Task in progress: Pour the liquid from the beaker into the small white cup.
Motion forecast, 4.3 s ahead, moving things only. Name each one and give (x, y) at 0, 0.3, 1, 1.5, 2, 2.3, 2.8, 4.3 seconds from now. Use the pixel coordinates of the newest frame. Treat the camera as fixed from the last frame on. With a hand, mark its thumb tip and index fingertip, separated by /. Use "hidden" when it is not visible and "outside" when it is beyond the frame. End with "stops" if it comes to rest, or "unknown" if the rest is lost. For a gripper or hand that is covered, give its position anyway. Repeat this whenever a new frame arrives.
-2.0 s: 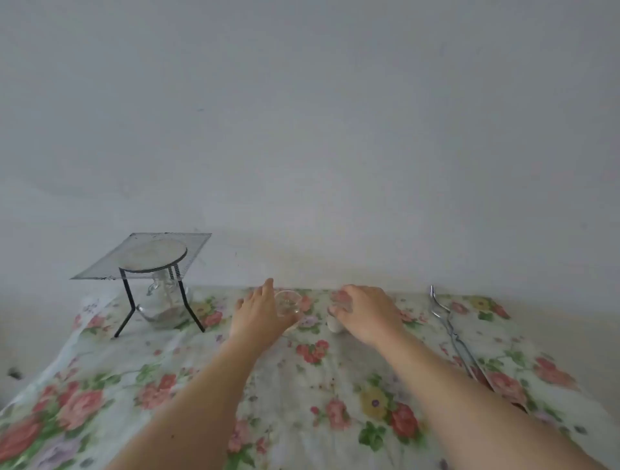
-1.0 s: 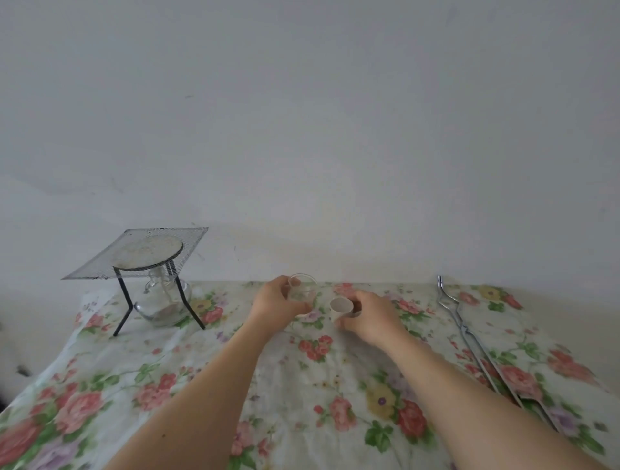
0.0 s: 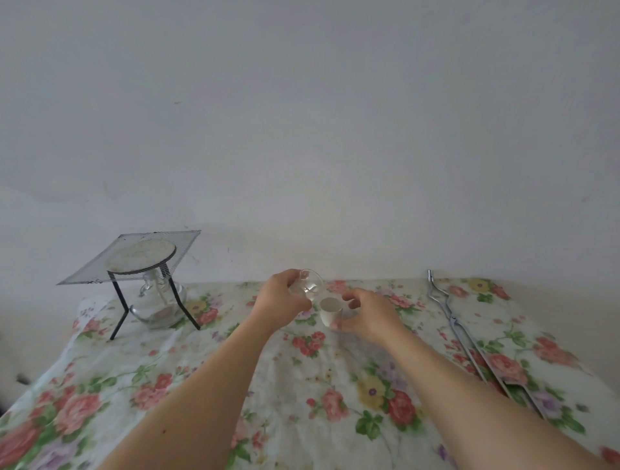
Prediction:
small glass beaker: (306, 286) (308, 283) (311, 278) (309, 275) stops
left hand: (305, 304)/(310, 275) (307, 299)/(310, 266) (309, 293)/(311, 258) (306, 289)/(309, 255) stops
right hand: (329, 322)/(343, 292) (332, 322)/(346, 292) (338, 321)/(352, 292) (338, 321)/(351, 292) (337, 319)/(351, 292) (336, 321)/(349, 294) (329, 322)/(338, 298) (328, 318)/(334, 302)

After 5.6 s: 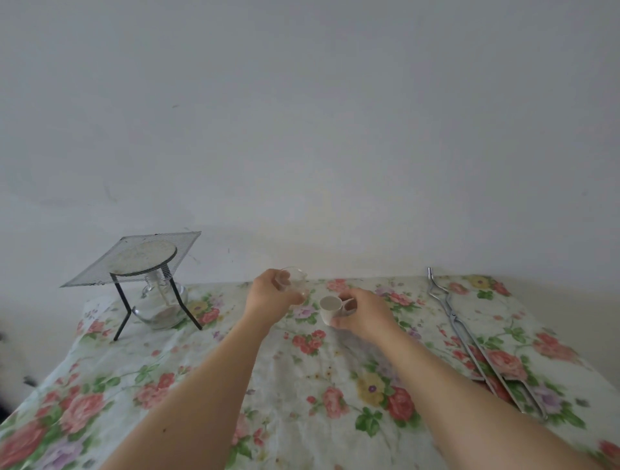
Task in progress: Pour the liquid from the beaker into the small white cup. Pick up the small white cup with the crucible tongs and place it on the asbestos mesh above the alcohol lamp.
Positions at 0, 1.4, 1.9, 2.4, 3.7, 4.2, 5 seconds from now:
small glass beaker: (293, 285) (286, 306) stops
metal crucible tongs: (463, 333) (463, 333) (523, 384) (529, 387) (437, 391) (406, 386) (411, 417)
left hand: (303, 296)/(292, 278) (367, 298)/(360, 279) (429, 339)/(417, 322) (426, 337)/(416, 322) (329, 303)/(325, 295) (317, 306)/(318, 294) (304, 304)/(304, 294)
right hand: (328, 320)/(337, 295) (419, 329)/(411, 313) (492, 373)/(487, 364) (493, 387)/(496, 368) (426, 352)/(446, 358) (426, 356)/(434, 353) (398, 371)/(435, 360)

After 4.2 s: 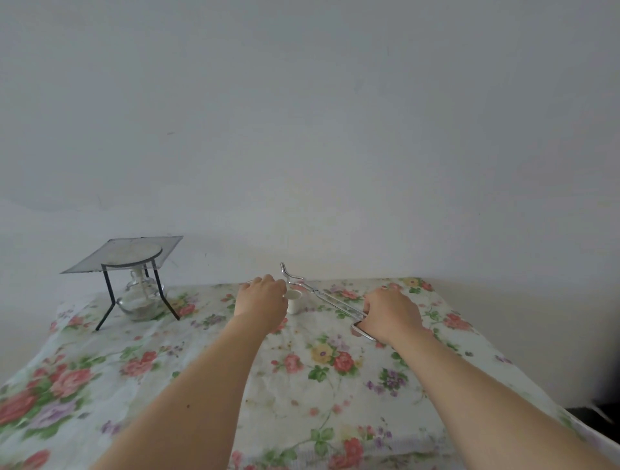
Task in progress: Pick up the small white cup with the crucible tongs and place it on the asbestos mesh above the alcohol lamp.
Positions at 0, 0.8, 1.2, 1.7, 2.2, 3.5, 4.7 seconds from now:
small white cup: (293, 301) (293, 301) (293, 301) (293, 301) (292, 300) (294, 283) (220, 222)
metal crucible tongs: (331, 301) (330, 307) (329, 320) (330, 325) (329, 327) (330, 307) (257, 241)
left hand: (281, 289)/(282, 283) (270, 289)/(271, 283) (271, 289)/(268, 285) (266, 295)/(266, 288) (266, 295)/(267, 288) (276, 285)/(275, 277) (192, 238)/(194, 227)
right hand: (362, 324)/(369, 322) (341, 332)/(369, 325) (337, 344)/(368, 326) (345, 348)/(369, 338) (352, 346)/(372, 338) (338, 340)/(377, 327) (261, 269)/(300, 250)

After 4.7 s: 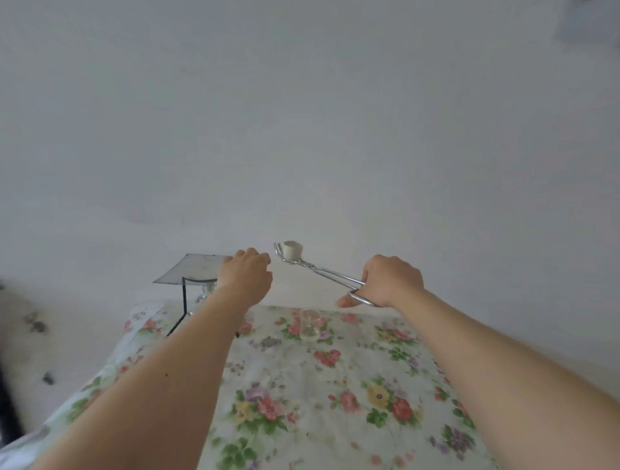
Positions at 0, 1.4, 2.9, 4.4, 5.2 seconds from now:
small white cup: (292, 251) (204, 259) stops
metal crucible tongs: (327, 274) (236, 279) (237, 256) (464, 338) (478, 363)
left hand: (266, 264)/(266, 253) (172, 272)/(172, 265) (177, 268)/(177, 259) (392, 310)/(389, 297) (401, 330)/(398, 319)
right hand: (332, 303)/(367, 288) (240, 305)/(273, 284) (233, 284)/(277, 274) (471, 353)/(492, 349) (502, 390)/(509, 390)

